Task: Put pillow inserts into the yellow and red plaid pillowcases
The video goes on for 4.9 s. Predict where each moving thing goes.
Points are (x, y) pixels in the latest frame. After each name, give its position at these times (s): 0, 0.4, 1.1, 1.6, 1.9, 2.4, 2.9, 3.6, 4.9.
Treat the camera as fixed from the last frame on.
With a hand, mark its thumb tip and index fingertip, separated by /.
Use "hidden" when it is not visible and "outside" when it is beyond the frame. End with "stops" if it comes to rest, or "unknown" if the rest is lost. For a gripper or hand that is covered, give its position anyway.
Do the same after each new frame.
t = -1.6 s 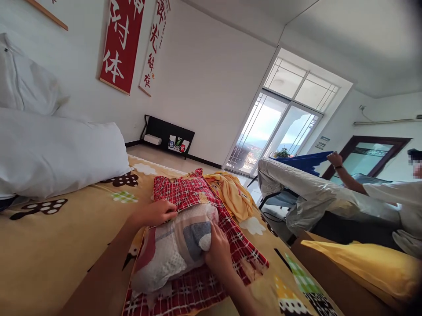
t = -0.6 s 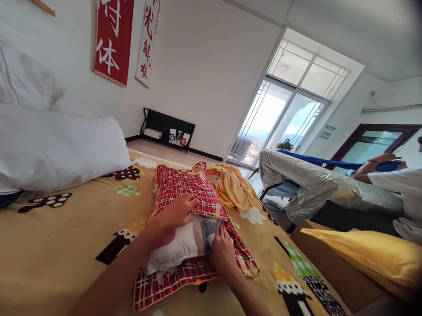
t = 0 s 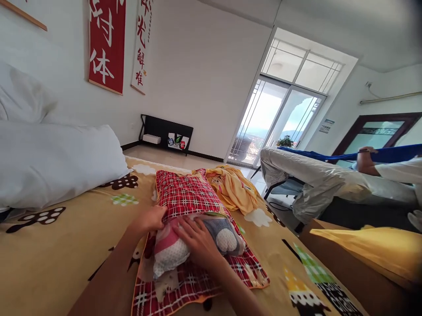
red plaid pillowcase with dog print: (191, 215) (190, 210) (181, 225) (180, 225) (183, 218) (188, 209) (193, 232) (188, 234) (186, 234)
patchwork pillow insert: (196, 239) (196, 230) (194, 207) (185, 224) (186, 216) (191, 217) (199, 209) hidden (184, 199)
left hand: (158, 226)/(164, 221) (167, 215)/(169, 213) (163, 192)/(164, 197) (157, 201)/(154, 206) unknown
right hand: (185, 247)/(172, 230) (194, 235)/(181, 222) (178, 201)/(172, 193) (182, 234)/(170, 220) (221, 217)/(213, 204) (218, 225)/(211, 214) (221, 219)/(222, 204) (197, 230)/(200, 208) (196, 233)/(193, 233)

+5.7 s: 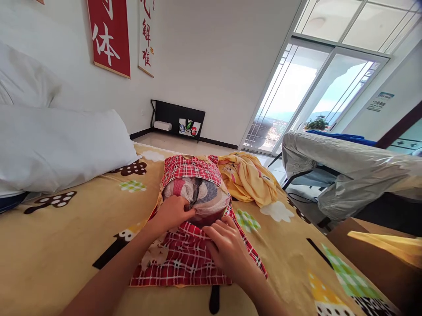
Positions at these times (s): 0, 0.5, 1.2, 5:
red plaid pillowcase with dog print: (193, 226) (195, 219) (197, 221) (197, 255)
right hand: (207, 236)/(202, 240) (224, 220)/(228, 215) (226, 210)/(228, 214) (358, 257)/(341, 254)

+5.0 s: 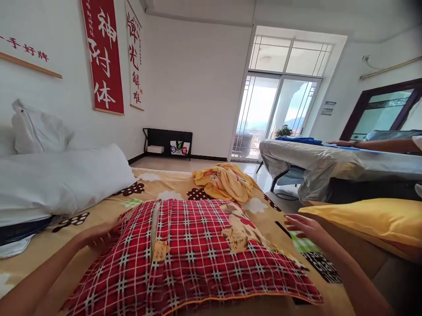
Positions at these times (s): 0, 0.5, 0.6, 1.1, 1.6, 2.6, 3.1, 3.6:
red plaid pillowcase with dog print: (191, 248) (186, 244) (192, 220) (189, 231) (189, 231) (191, 228) (190, 216) (189, 203)
left hand: (126, 217)/(116, 233) (133, 202)/(130, 205) (128, 176)/(126, 179) (86, 179)/(92, 177) (126, 218)/(128, 219) unknown

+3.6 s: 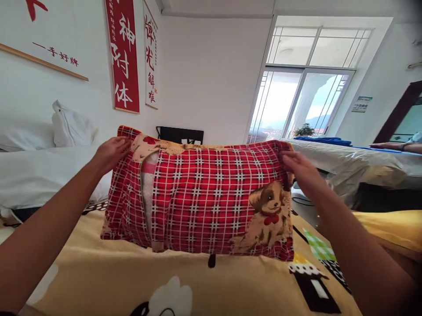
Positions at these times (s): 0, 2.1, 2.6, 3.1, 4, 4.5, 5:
red plaid pillowcase with dog print: (201, 197) (197, 230) (193, 233) (190, 235) (187, 229) (189, 232) (191, 235)
left hand: (124, 140)/(127, 139) (134, 231)/(131, 236) unknown
right hand: (284, 156)/(279, 154) (264, 239)/(260, 241) (277, 254)/(272, 254) (277, 216)/(271, 212) (229, 199)/(229, 203) (255, 227)/(253, 226) (234, 173)/(232, 169)

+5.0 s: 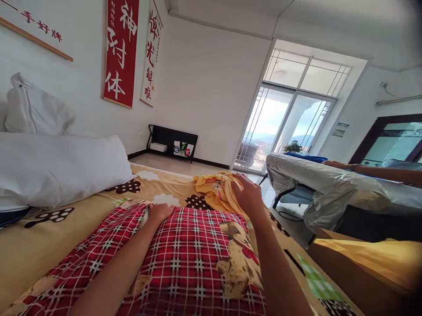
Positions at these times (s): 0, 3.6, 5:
red plaid pillowcase with dog print: (171, 259) (171, 249) (181, 250)
left hand: (173, 205)/(169, 211) (117, 205)/(111, 212) (115, 302)/(116, 293)
right hand: (231, 188)/(228, 182) (112, 279)/(116, 288) (127, 286)/(120, 289)

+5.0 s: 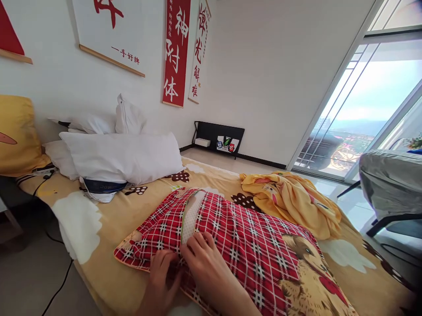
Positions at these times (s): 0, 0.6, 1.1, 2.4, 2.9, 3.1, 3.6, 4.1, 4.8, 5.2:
red plaid pillowcase with dog print: (231, 246) (233, 255) (234, 252) (233, 249) (234, 248) (227, 247) (209, 246) (205, 245) (203, 238) (208, 242)
left hand: (179, 266)/(179, 260) (179, 270)/(183, 280) (178, 273)/(183, 276) unknown
right hand: (188, 259)/(183, 259) (184, 268)/(186, 267) (183, 264)/(183, 265) (183, 258)/(184, 258) (197, 242)/(193, 246) (202, 244)/(194, 251) (210, 235)/(206, 242) (205, 227)/(202, 233) (205, 204)/(203, 207) (210, 196)/(207, 199)

